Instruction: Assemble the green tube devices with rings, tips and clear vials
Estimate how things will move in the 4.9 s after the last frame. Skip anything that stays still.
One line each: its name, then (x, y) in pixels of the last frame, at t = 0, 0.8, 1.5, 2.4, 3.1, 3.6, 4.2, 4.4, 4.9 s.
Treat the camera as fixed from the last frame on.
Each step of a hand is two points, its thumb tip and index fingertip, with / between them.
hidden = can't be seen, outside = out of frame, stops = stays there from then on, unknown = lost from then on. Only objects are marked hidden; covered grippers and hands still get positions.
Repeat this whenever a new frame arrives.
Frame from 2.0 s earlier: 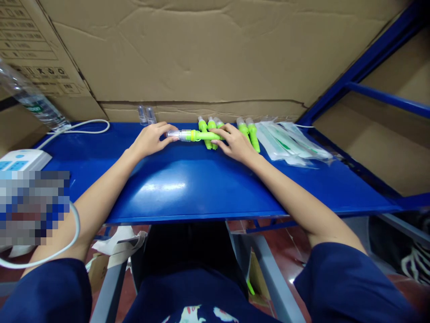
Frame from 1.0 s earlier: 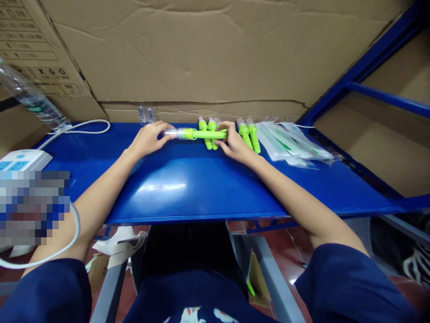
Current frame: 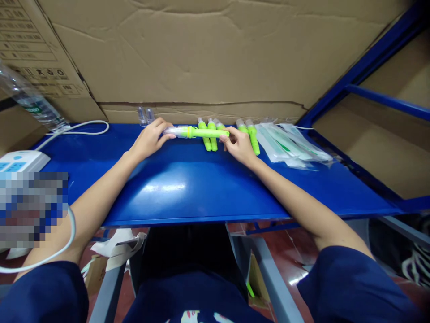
green tube device with clear cap: (197, 132) (198, 134) (195, 139) (193, 137) (195, 138) (195, 138) (195, 140) (195, 142) (216, 124)
left hand: (173, 135)/(173, 129) (175, 130)/(172, 144) (174, 126)/(169, 141) (168, 119)/(169, 125) (175, 125)/(165, 111) (174, 123)/(165, 114) (176, 126)/(170, 119) (177, 127)/(172, 122) (147, 127)/(148, 121)
right hand: (217, 135)/(220, 138) (217, 133)/(216, 131) (215, 142)/(217, 149) (208, 141)/(209, 154) (202, 151)/(203, 138) (202, 149)/(207, 135) (201, 152)/(203, 148) (203, 156)/(203, 152) (221, 134)/(220, 134)

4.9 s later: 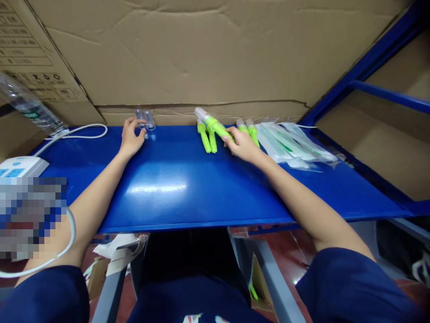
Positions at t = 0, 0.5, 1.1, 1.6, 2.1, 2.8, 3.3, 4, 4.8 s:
green tube device with clear cap: (216, 126) (233, 128) (232, 134) stops
green tube device: (212, 138) (212, 138) (212, 138) (212, 138) (215, 132) (214, 140) (213, 140) (213, 134) (196, 146)
clear plastic vial: (149, 119) (149, 119) (149, 119) (149, 119) (151, 118) (163, 132) (166, 141) (165, 141) (164, 132)
left hand: (146, 130)/(147, 123) (149, 137)/(150, 129) (149, 136)/(151, 132) (152, 136)/(153, 130) (154, 126)/(151, 111) (165, 134)/(165, 125) (171, 142)/(171, 136) (174, 149)/(169, 135) (169, 121)/(162, 129)
right hand: (221, 136)/(220, 135) (233, 132)/(235, 137) (233, 139)/(234, 137) (208, 154)/(205, 141) (214, 148)/(214, 150) (215, 151)/(217, 138) (213, 149)/(218, 148) (213, 143)/(217, 139) (204, 158)/(200, 145)

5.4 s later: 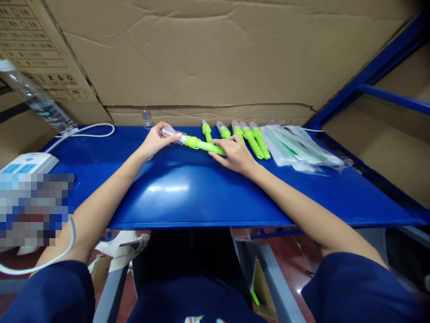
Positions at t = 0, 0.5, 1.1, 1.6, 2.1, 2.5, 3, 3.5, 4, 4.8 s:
clear plastic vial: (171, 134) (180, 147) (181, 149) (177, 144) (175, 142) (176, 144) (175, 143) (177, 146) (173, 141) (176, 149)
left hand: (183, 137)/(172, 133) (191, 155)/(190, 140) (193, 158)/(193, 144) (191, 152)/(189, 141) (189, 152)/(186, 138) (190, 151)/(187, 141) (190, 151)/(186, 139) (192, 155)/(188, 140) (186, 146)/(182, 141) (189, 156)/(178, 147)
right hand: (210, 153)/(207, 143) (211, 150)/(211, 140) (213, 147)/(212, 152) (209, 152)/(210, 139) (217, 143)/(216, 144) (219, 140)/(216, 147) (216, 145)/(217, 140) (218, 145)/(223, 155) (211, 147)/(215, 138) (217, 142)/(220, 158)

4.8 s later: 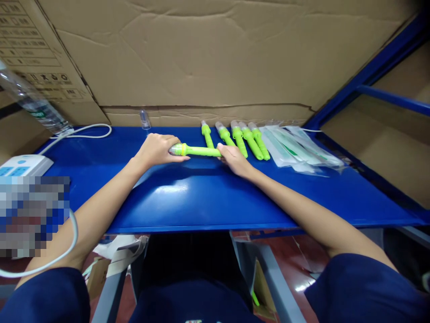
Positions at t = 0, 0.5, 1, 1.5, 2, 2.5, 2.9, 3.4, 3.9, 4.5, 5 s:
green tube device: (198, 151) (197, 144) (198, 150) (198, 144) (198, 151) (200, 150) (198, 142) (200, 146) (199, 144) (201, 146) (200, 142)
clear plastic vial: (175, 150) (173, 145) (173, 147) (173, 146) (174, 150) hidden hidden hidden (176, 140) (179, 146) (178, 146)
left hand: (188, 157)/(177, 147) (186, 150)/(174, 147) (188, 155)/(173, 151) (186, 153)/(175, 146) (189, 156)/(174, 156) (188, 151)/(176, 151) (187, 150)/(177, 138) (189, 149)/(177, 144) (186, 149)/(183, 132) (189, 154)/(185, 138) (192, 152)/(182, 145)
right hand: (216, 143)/(220, 159) (208, 150)/(208, 141) (209, 151)/(213, 155) (209, 148)/(211, 141) (210, 156)/(216, 153) (212, 148)/(215, 155) (211, 148)/(210, 138) (214, 146)/(213, 143) (210, 150)/(211, 145) (216, 145)/(218, 151) (210, 148)/(211, 134)

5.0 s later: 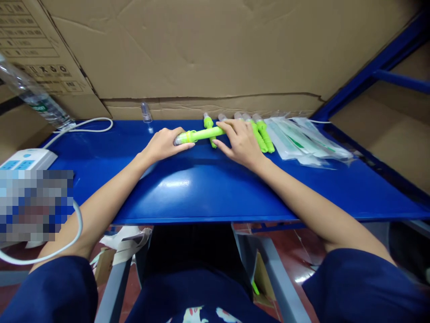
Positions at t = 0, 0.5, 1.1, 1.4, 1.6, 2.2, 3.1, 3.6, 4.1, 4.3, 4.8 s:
green tube device: (202, 135) (202, 144) (201, 146) (196, 144) (197, 143) (198, 141) (240, 114) (235, 122) (226, 123) (221, 130) (221, 130)
clear plastic vial: (179, 139) (183, 143) (181, 144) (179, 145) (178, 144) (180, 141) (213, 106) (217, 117) stops
clear plastic vial: (146, 112) (146, 112) (146, 112) (146, 112) (146, 112) (146, 112) (146, 112) (143, 108) (159, 117) (165, 119) (172, 131)
left hand: (193, 145)/(184, 138) (195, 153)/(187, 140) (196, 153)/(193, 137) (194, 150)/(185, 154) (194, 151)/(184, 151) (193, 150)/(187, 136) (171, 128)/(162, 109) (154, 120)/(147, 109) (163, 121)/(163, 115) (170, 125)/(171, 121) (172, 134)/(176, 129)
right hand: (212, 141)/(213, 126) (206, 148)/(213, 142) (203, 149)/(213, 156) (204, 144)/(206, 141) (207, 144)/(204, 135) (207, 147)/(208, 139) (239, 124)/(239, 117) (231, 138)/(228, 135) (223, 141)/(222, 140) (220, 142)/(222, 141) (212, 142)/(212, 144)

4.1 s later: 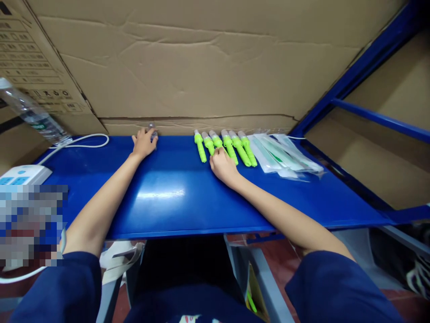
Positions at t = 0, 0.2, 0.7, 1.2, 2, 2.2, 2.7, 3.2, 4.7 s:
green tube device: (210, 144) (205, 151) stops
green tube device: (200, 145) (200, 145) (199, 149) (196, 156) (203, 137) (199, 143) (197, 149) (195, 148) (194, 155)
clear plastic vial: (153, 134) (159, 136) (164, 148) (170, 155) (165, 137) (168, 138) (171, 146) (168, 146) (172, 156)
left hand: (158, 137)/(157, 131) (163, 141)/(165, 137) (165, 150)/(169, 145) (174, 156)/(176, 151) (161, 129)/(163, 132) (165, 132)/(166, 132) (179, 150)/(179, 141) (178, 151)/(174, 142) (186, 164)/(183, 151)
right hand: (212, 156)/(212, 154) (210, 157)/(212, 156) (202, 157)/(203, 159) (200, 164)/(201, 155) (214, 146)/(209, 134) (210, 151)/(204, 139) (207, 155)/(203, 145) (206, 152)/(205, 146) (205, 157)/(203, 149)

